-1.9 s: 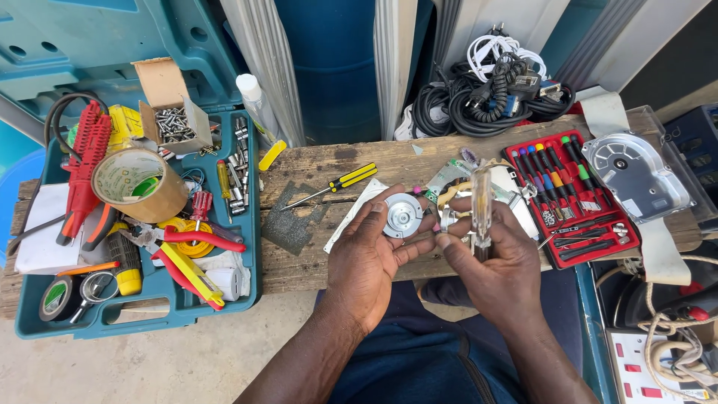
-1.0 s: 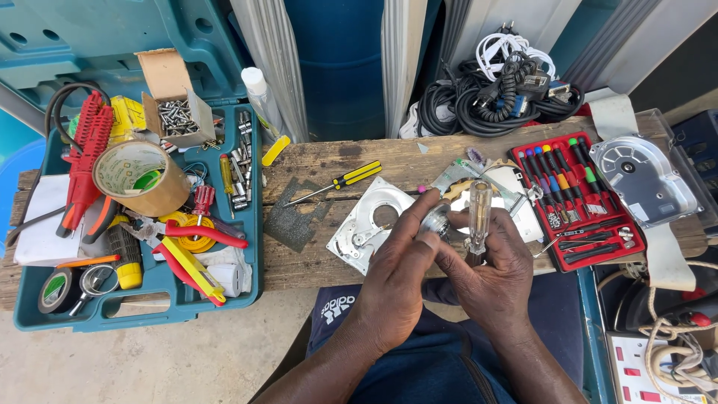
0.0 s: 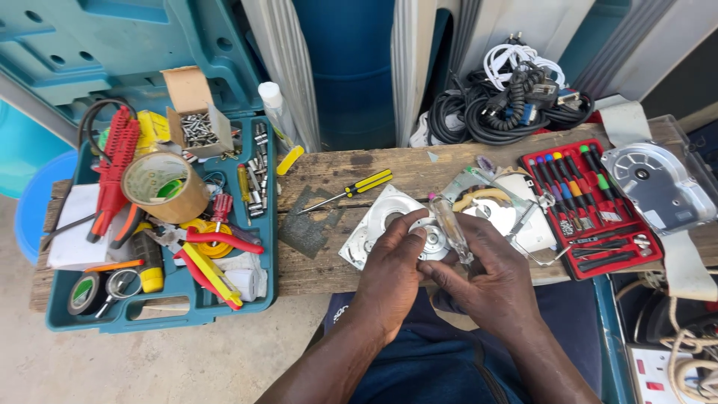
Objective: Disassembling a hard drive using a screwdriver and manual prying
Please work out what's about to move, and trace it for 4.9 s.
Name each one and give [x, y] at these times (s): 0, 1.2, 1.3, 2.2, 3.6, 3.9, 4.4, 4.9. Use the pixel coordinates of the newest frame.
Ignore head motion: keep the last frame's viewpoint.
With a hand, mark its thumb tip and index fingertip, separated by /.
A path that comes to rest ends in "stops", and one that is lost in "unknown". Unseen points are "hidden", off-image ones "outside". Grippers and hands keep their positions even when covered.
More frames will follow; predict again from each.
round silver spindle motor: [431, 239] [422, 220] [420, 221] [398, 221] [399, 221] [415, 201] [425, 179] [428, 177]
clear-handled screwdriver: [455, 238] [444, 219] [439, 217] [416, 222] [398, 217] [420, 190] [433, 175] [431, 200]
left hand: [422, 226]/[433, 202] [375, 249]/[378, 241] [379, 250]/[381, 241] [368, 257]/[370, 258] [383, 258]/[372, 252] [378, 253]/[374, 248] [346, 244]/[369, 233] [352, 251]/[374, 235]
right hand: [425, 256]/[442, 219] [416, 238]/[428, 210] [415, 237]/[425, 211] [404, 233]/[402, 207] [392, 232]/[391, 206] [410, 209]/[415, 185] [422, 187]/[429, 164] [422, 208]/[424, 200]

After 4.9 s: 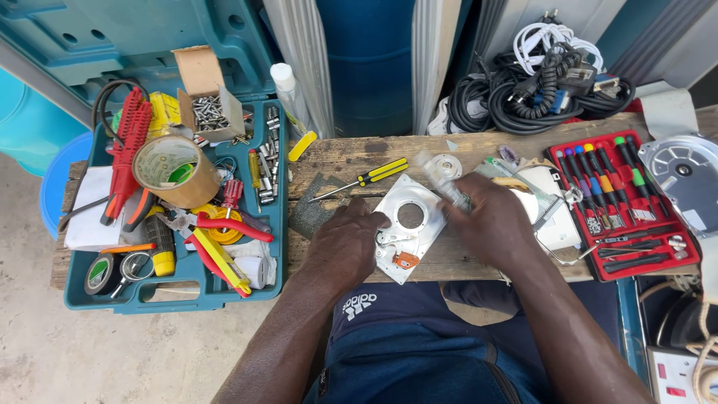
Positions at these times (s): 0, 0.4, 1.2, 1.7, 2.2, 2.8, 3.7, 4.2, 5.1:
clear-handled screwdriver: [451, 192] [425, 222] [423, 221] [431, 220] [417, 206] [439, 197] [442, 199] [429, 215] [434, 239]
silver hard drive base with actuator arm: [405, 229] [405, 229] [408, 226] [407, 227] [407, 227] [410, 225] [402, 223] [390, 224] [377, 247]
left hand: [366, 241]/[389, 226] [371, 243]/[378, 216] [372, 229]/[379, 216] [363, 221]/[365, 218] [368, 214]/[371, 214] [392, 241]/[374, 212] [358, 223]/[370, 205] [365, 217]/[365, 221] [367, 227]/[367, 225]
right hand: [441, 200]/[443, 191] [422, 229]/[424, 224] [426, 226]/[422, 226] [431, 228]/[431, 231] [416, 213]/[412, 208] [443, 210]/[442, 194] [424, 214]/[427, 208] [412, 230]/[413, 221] [410, 282]/[417, 258]

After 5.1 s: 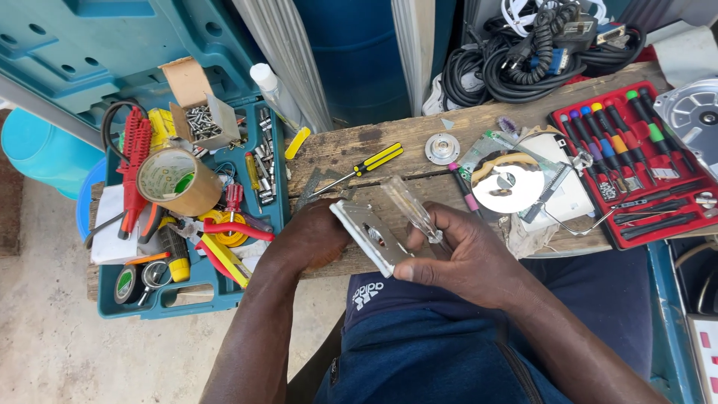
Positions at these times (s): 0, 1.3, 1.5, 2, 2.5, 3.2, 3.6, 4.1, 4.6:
clear-handled screwdriver: [424, 223] [446, 199] [445, 185] [446, 172] [436, 172] [436, 153] [441, 147] [451, 146] [453, 146]
silver hard drive base with actuator arm: [371, 237] [395, 208] [396, 204] [398, 197] [390, 197] [393, 191] [394, 189] stops
left hand: [362, 218]/[365, 216] [367, 216]/[364, 219] [395, 247]/[379, 258] [388, 239]/[376, 248] [365, 234]/[363, 233] [360, 202]/[369, 201] [365, 203]/[372, 198] [369, 198]/[377, 188] [368, 200]/[376, 189]
right hand: [402, 269]/[409, 244] [422, 221]/[423, 209] [421, 209]/[423, 198] [424, 187]/[429, 179] [408, 186]/[418, 178] [409, 168]/[418, 163] [417, 162]/[422, 161] [425, 158]/[429, 156] [431, 156]/[435, 157]

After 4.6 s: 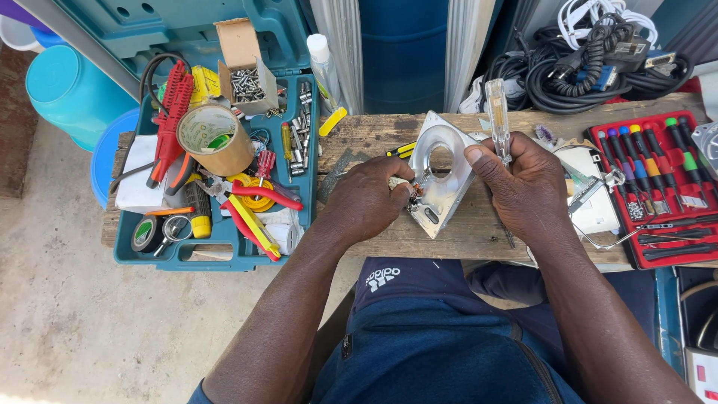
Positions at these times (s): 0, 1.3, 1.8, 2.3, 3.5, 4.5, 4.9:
clear-handled screwdriver: [501, 141] [517, 172] [511, 177] [505, 182] [496, 183] [489, 208] [492, 199]
silver hard drive base with actuator arm: [439, 175] [448, 174] [450, 177] [445, 178] [458, 159] [471, 166] [470, 174]
left hand: [405, 184]/[412, 176] [417, 171]/[413, 154] [402, 160]/[415, 147] [402, 156]/[411, 153] [425, 158]/[427, 103] [437, 171]/[454, 138] [442, 174]/[457, 144]
right hand: [478, 149]/[481, 151] [497, 160]/[499, 169] [492, 162]/[493, 177] [490, 167]/[478, 168] [475, 174]/[477, 169] [479, 184]/[478, 175] [481, 183]/[475, 166]

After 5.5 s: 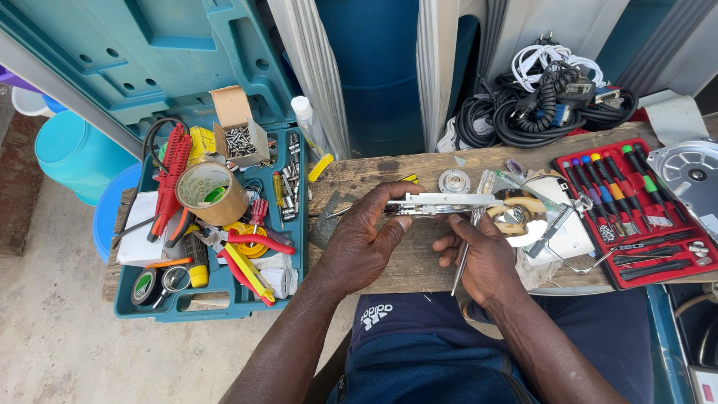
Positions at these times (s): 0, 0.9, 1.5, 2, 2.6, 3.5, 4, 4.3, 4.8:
clear-handled screwdriver: [473, 224] [457, 231] [463, 223] [464, 218] [453, 257] [468, 258] [467, 229] [460, 235] [450, 232]
silver hard drive base with actuator arm: [442, 203] [410, 204] [405, 201] [394, 210] [413, 254] [421, 258] [431, 235] stops
left hand: [409, 211]/[422, 182] [383, 189]/[378, 150] [363, 184]/[367, 155] [350, 186]/[360, 158] [390, 214]/[411, 182] [401, 230]/[425, 202] [407, 204]/[415, 180] [404, 203]/[422, 173] [410, 225]/[423, 181]
right hand: [456, 219]/[449, 209] [438, 223]/[434, 226] [444, 222]/[442, 226] [446, 221]/[442, 225] [428, 238]/[434, 229] [420, 260]/[436, 214] [427, 251]/[438, 232] [422, 237]/[439, 218] [425, 245]/[435, 229]

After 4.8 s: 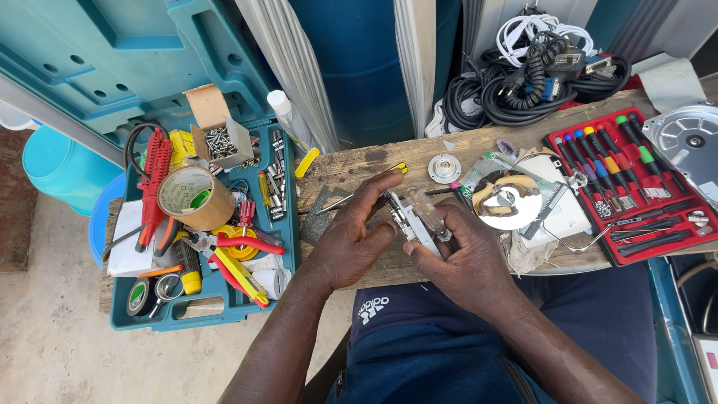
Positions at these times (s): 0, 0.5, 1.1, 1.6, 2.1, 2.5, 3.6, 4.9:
clear-handled screwdriver: [435, 222] [437, 217] [445, 213] [430, 219] [427, 222] [446, 203] [457, 193] [455, 185]
silver hard drive base with actuator arm: [412, 224] [417, 222] [408, 250] [408, 261] stops
left hand: [393, 219]/[403, 172] [396, 211]/[406, 174] [389, 198]/[391, 206] [381, 208]/[385, 217] [377, 214]/[393, 208] [375, 217]/[390, 211] [386, 221]/[401, 217] [391, 208]/[395, 212]
right hand: [411, 238]/[420, 220] [416, 230]/[423, 213] [422, 226]/[425, 212] [422, 229]/[416, 223] [421, 238]/[414, 234] [435, 222]/[425, 215] [441, 206]/[423, 209] [464, 194]/[449, 198]

